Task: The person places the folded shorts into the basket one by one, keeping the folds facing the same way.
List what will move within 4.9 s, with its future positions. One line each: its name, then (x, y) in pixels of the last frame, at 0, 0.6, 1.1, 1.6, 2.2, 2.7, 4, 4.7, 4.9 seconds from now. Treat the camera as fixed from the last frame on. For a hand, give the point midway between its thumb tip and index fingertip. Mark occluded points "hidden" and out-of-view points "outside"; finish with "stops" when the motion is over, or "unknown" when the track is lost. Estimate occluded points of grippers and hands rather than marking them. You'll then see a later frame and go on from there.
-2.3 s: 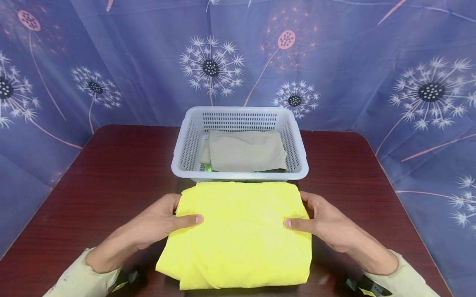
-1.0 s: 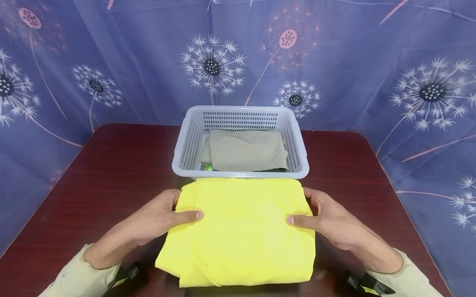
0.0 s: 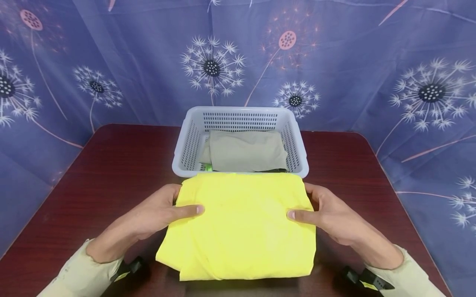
folded yellow shorts: (240, 224) (241, 219) (242, 217) (241, 214) (242, 209) (243, 207) (243, 198) (243, 193) (244, 191)
left hand: (206, 211) (206, 205) (207, 201) (207, 198) (208, 193) (211, 189) (212, 181) (214, 176) (214, 176)
right hand: (287, 207) (287, 203) (288, 200) (288, 197) (288, 193) (289, 191) (288, 182) (289, 178) (289, 175)

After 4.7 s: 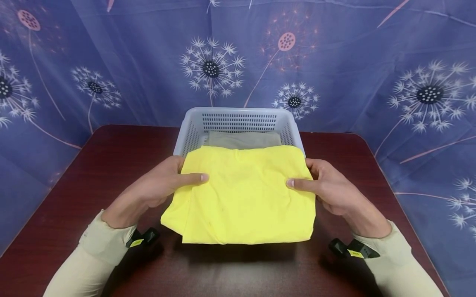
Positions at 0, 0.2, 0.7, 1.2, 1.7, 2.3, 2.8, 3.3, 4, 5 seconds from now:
folded yellow shorts: (242, 194) (243, 192) (243, 189) (243, 184) (243, 179) (241, 173) (240, 170) (241, 166) (241, 161) (241, 154)
left hand: (213, 178) (213, 177) (213, 174) (212, 170) (213, 164) (210, 160) (209, 156) (209, 154) (210, 148) (208, 145)
right hand: (288, 179) (288, 177) (287, 173) (287, 167) (287, 162) (286, 158) (284, 152) (285, 150) (284, 145) (283, 137)

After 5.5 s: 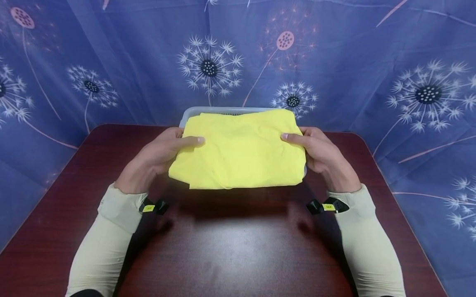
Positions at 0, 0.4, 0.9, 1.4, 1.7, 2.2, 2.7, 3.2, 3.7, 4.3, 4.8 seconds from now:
folded yellow shorts: (240, 150) (240, 148) (240, 145) (240, 142) (239, 140) (239, 138) (239, 137) (239, 137) (239, 139) (239, 141) (240, 143)
left hand: (207, 143) (208, 141) (209, 138) (209, 134) (207, 133) (209, 131) (208, 130) (209, 130) (208, 131) (208, 135) (209, 137)
right hand: (283, 135) (282, 132) (282, 130) (282, 128) (281, 127) (281, 125) (280, 124) (281, 124) (280, 125) stops

